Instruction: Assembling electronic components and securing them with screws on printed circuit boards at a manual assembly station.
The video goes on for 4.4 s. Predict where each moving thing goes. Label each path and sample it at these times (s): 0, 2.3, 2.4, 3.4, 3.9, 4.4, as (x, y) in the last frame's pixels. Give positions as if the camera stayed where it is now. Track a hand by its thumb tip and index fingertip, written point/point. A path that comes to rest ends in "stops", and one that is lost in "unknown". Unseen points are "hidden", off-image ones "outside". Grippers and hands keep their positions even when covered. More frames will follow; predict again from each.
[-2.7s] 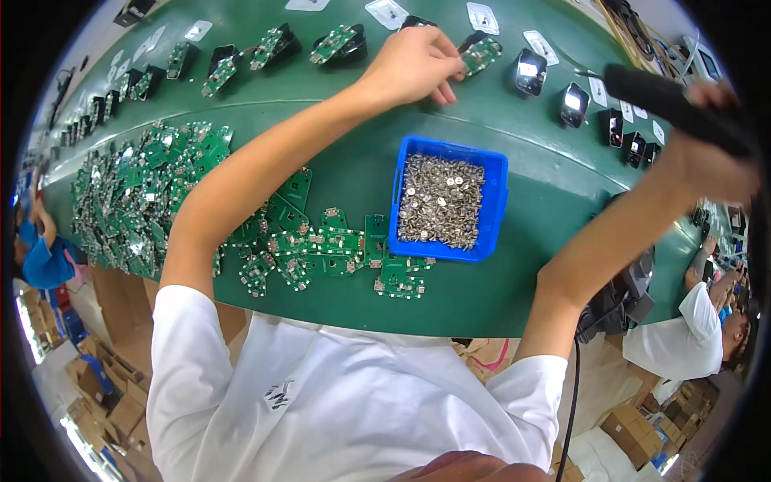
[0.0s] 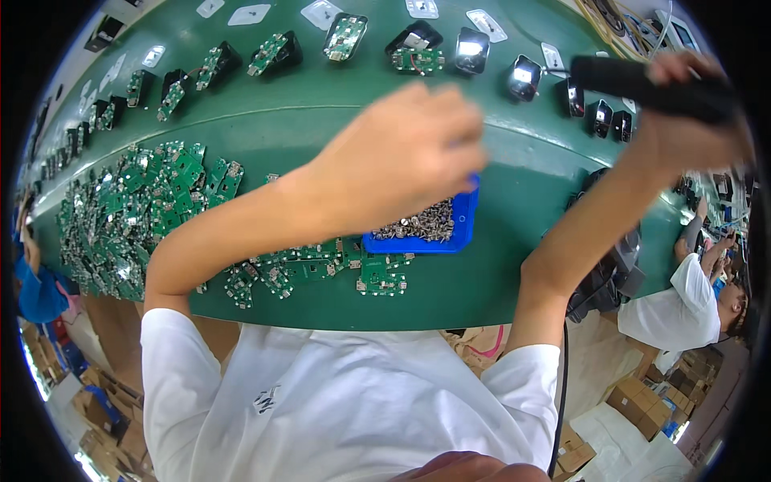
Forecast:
black electric screwdriver: (644, 84) hidden (682, 131) (614, 72) (607, 70) (678, 123)
left hand: (440, 193)/(454, 178) (513, 150)/(544, 120) (474, 143)/(488, 113) (412, 201)/(419, 196) (424, 201)/(435, 194) (432, 184)/(445, 183)

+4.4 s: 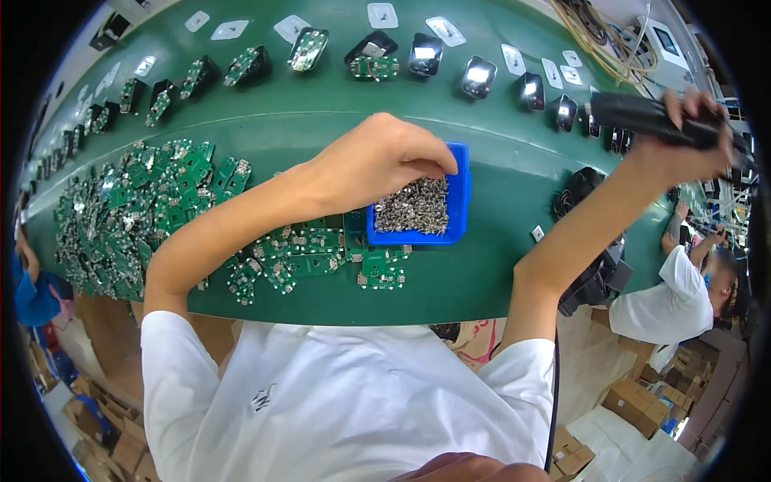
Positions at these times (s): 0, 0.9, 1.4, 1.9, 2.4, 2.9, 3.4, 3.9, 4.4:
black electric screwdriver: (651, 118) (629, 203) (635, 98) (616, 94) (619, 112) (619, 107) (641, 138) (636, 179) (621, 91)
left hand: (431, 179)/(442, 179) (494, 218)/(518, 188) (423, 206)/(439, 186) (426, 210)/(426, 203) (426, 204)/(426, 199) (422, 206)/(434, 200) (505, 152)/(521, 125) (515, 185)/(529, 170) (418, 206)/(424, 190)
right hand: (728, 145)/(716, 115) (746, 225)/(730, 168) (670, 79)/(659, 76) (638, 70)/(637, 74) (652, 96)/(654, 107) (651, 91)/(653, 99) (739, 160)/(724, 125) (751, 214)/(741, 191) (649, 63)/(646, 59)

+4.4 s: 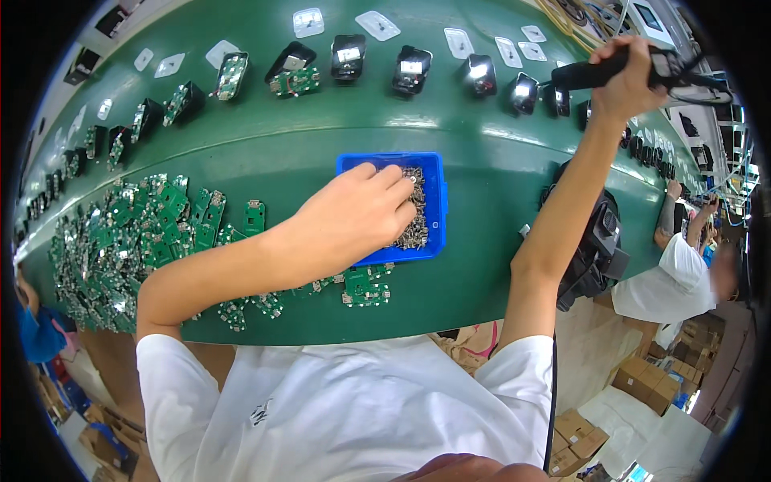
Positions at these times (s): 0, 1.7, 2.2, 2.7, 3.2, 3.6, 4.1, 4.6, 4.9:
black electric screwdriver: (605, 71) hidden hidden (611, 241) (497, 218) (535, 220) (586, 222) (637, 226) (644, 229)
green circuit board: (254, 217) (254, 217) (254, 217) (254, 217) (254, 217) (257, 204) (261, 188) (266, 172) (279, 88)
left hand: (392, 221)/(397, 204) (427, 210)/(431, 205) (443, 223)/(458, 209) (408, 286)/(424, 286) (411, 295)/(425, 271) (281, 208)/(268, 191) (287, 172)/(289, 167) (270, 186)/(271, 132) (286, 103)/(288, 59)

